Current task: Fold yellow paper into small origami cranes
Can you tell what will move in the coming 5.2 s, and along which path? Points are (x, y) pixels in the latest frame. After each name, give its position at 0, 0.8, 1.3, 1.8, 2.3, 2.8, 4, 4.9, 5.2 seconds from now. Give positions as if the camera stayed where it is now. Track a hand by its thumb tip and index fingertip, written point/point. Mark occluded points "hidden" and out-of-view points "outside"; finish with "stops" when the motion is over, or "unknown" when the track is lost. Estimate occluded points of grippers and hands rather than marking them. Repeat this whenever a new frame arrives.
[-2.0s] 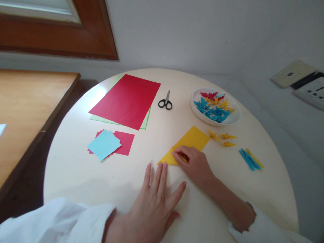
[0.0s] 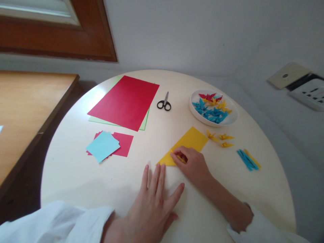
yellow paper strip: (184, 145) (184, 145) (185, 144) (185, 145) (185, 145) (186, 146) (188, 152) stops
left hand: (180, 215)/(183, 183) (178, 208)/(176, 177) (177, 195)/(169, 167) (178, 194)/(173, 165) (177, 192)/(175, 166) (176, 185)/(179, 165) (154, 185)/(156, 166) (174, 187)/(171, 164) (175, 186)/(172, 164)
right hand: (172, 153)/(174, 157) (173, 153)/(175, 157) (173, 153)/(172, 150) (173, 154)/(174, 158) (174, 154)/(174, 159) (183, 160)/(178, 156) (180, 175)/(173, 166) (189, 174)/(176, 165) (194, 175)/(184, 166)

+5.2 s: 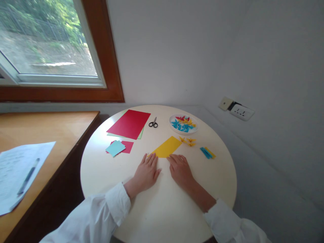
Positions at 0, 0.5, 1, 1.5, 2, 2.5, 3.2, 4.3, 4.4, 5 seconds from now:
yellow paper strip: (167, 147) (167, 147) (166, 147) (162, 146) (159, 146) (158, 146) (160, 142) (162, 164) (162, 163) (156, 139)
left hand: (160, 169)/(158, 157) (159, 168)/(157, 157) (154, 168)/(152, 158) (153, 150)/(152, 145) (152, 151)/(152, 147) (152, 150)/(153, 150) (155, 146)/(153, 147) (152, 155)/(155, 153) (152, 154)/(155, 153) (153, 150)/(152, 152)
right hand: (172, 163)/(166, 158) (166, 164)/(161, 158) (166, 164)/(161, 158) (163, 156)/(160, 157) (160, 153)/(161, 148) (162, 152)/(163, 144) (165, 145)/(165, 143) (167, 154)/(163, 154) (168, 154)/(163, 154) (162, 147)/(165, 151)

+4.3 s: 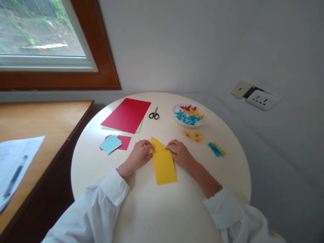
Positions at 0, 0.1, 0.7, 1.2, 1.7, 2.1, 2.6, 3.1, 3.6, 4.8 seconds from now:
yellow paper strip: (164, 163) (164, 161) (157, 134) stops
left hand: (152, 153)/(156, 150) (152, 152)/(156, 149) (153, 146)/(153, 149) stops
right hand: (170, 151)/(164, 151) (171, 150)/(165, 150) (164, 142)/(167, 147) stops

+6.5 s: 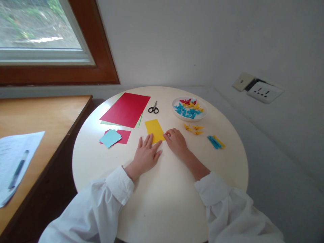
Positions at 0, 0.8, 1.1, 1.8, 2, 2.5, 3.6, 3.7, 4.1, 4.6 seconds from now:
yellow paper strip: (155, 131) (165, 145) (166, 147) stops
left hand: (161, 151)/(162, 141) (156, 163)/(163, 159) (155, 165)/(162, 160) (155, 164)/(161, 160) (154, 167)/(161, 159) (154, 170)/(161, 159) (153, 172)/(164, 161) stops
right hand: (165, 134)/(166, 136) (166, 138)/(166, 130) (168, 140)/(165, 137) (164, 141)/(164, 141) stops

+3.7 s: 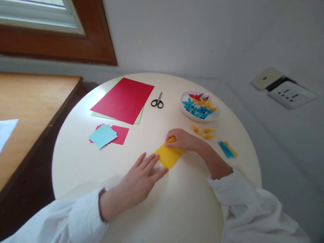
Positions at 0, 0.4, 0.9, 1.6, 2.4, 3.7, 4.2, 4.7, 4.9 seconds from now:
right hand: (167, 144)/(166, 145) (167, 144)/(166, 145) (166, 143)/(166, 145) (166, 143)/(166, 145) (166, 143)/(167, 145) (168, 141)/(166, 139) (169, 141)/(167, 139) (168, 141)/(166, 140) (168, 140)/(167, 137)

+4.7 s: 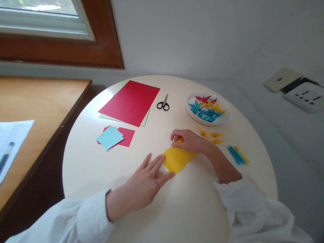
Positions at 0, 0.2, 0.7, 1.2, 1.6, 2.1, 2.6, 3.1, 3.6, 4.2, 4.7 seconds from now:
yellow paper strip: (178, 157) (177, 157) (180, 153) (174, 153) (171, 154) (170, 155) (169, 156) (158, 148) (167, 150) (166, 149) (164, 154)
left hand: (159, 184)/(175, 173) (159, 184)/(175, 173) (162, 183)/(176, 172) (160, 179)/(167, 168) (158, 174)/(165, 166) (161, 171)/(164, 170) (160, 172)/(164, 170) (162, 159)/(166, 157) (166, 145)/(166, 145) (158, 139)/(154, 135) (165, 145)/(163, 146)
right hand: (174, 144)/(172, 143) (174, 143)/(173, 140) (180, 168)/(169, 159) (178, 182)/(166, 170) (175, 182)/(166, 173) (174, 181)/(167, 174) (172, 175)/(169, 168) (171, 158)/(171, 147) (172, 143)/(174, 129) (172, 147)/(172, 137) (170, 150)/(170, 138)

